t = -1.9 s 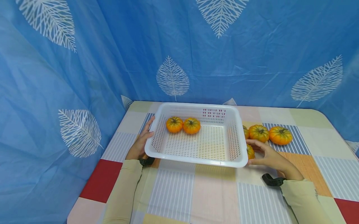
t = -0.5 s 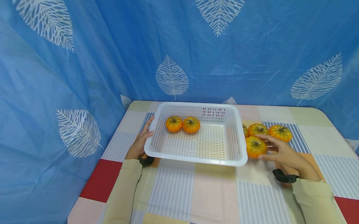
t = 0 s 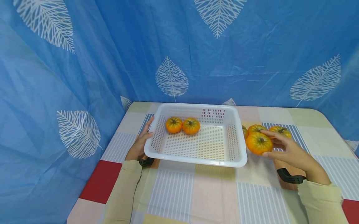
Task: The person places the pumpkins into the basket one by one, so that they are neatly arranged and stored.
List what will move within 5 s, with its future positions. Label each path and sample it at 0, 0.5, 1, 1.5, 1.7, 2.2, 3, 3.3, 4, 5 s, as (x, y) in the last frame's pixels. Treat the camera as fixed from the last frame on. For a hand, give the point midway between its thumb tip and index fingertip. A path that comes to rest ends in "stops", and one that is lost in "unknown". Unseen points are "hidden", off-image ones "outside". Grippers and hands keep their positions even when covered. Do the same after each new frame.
small orange pumpkin: (259, 143) (259, 140) (254, 137) (245, 131) (240, 131) (230, 129) (219, 123) (216, 122) (211, 122) (208, 128)
right hand: (265, 143) (265, 141) (260, 137) (250, 131) (245, 130) (234, 127) (222, 121) (218, 120) (214, 120) (210, 126)

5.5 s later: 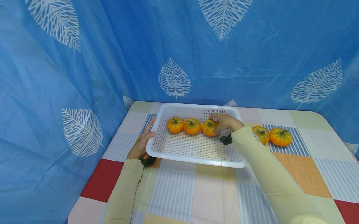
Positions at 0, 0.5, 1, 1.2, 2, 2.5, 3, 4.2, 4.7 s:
right hand: (212, 126) (213, 124) (215, 122) (217, 121) (233, 123) (246, 127) (254, 129) (285, 124) (293, 128)

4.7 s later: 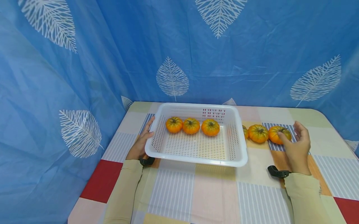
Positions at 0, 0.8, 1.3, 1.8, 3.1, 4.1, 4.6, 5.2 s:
small orange pumpkin: (279, 135) (280, 135) (280, 135) (281, 136) (282, 124) (265, 122) (255, 127) (239, 132)
right hand: (292, 126) (288, 133) (288, 134) (290, 135) (290, 124) (270, 120) (259, 124) (245, 131)

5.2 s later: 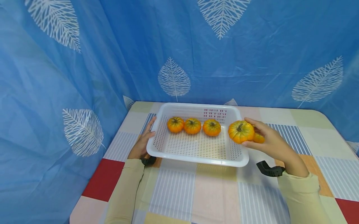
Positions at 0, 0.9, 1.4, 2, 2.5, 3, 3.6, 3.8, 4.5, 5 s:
small orange pumpkin: (241, 132) (220, 133) (211, 133) (200, 133) (190, 133) (183, 134) (178, 139) (177, 140) (172, 141) (171, 139)
right hand: (246, 131) (223, 131) (214, 132) (204, 132) (194, 132) (187, 132) (181, 137) (179, 139) (174, 139) (174, 137)

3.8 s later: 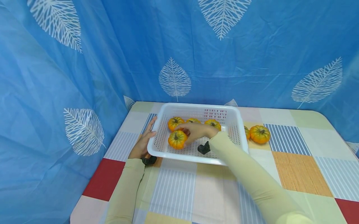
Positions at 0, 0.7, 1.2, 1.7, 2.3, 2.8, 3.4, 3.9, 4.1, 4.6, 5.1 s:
right hand: (180, 138) (175, 139) (175, 137) (175, 137) (176, 135) (178, 133) (183, 132) (192, 129) (196, 129) (212, 131) (231, 128)

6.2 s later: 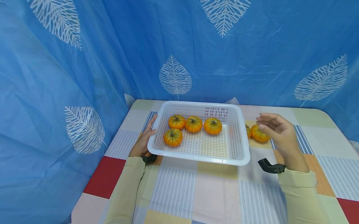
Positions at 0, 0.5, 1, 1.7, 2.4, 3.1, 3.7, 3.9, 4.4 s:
small orange pumpkin: (260, 133) (260, 133) (260, 133) (260, 133) (262, 132) (264, 131) (265, 129) (264, 128) (263, 124)
right hand: (261, 120) (276, 116) (274, 120) (269, 127) (267, 131) (269, 129) (270, 126) (270, 125) (268, 122)

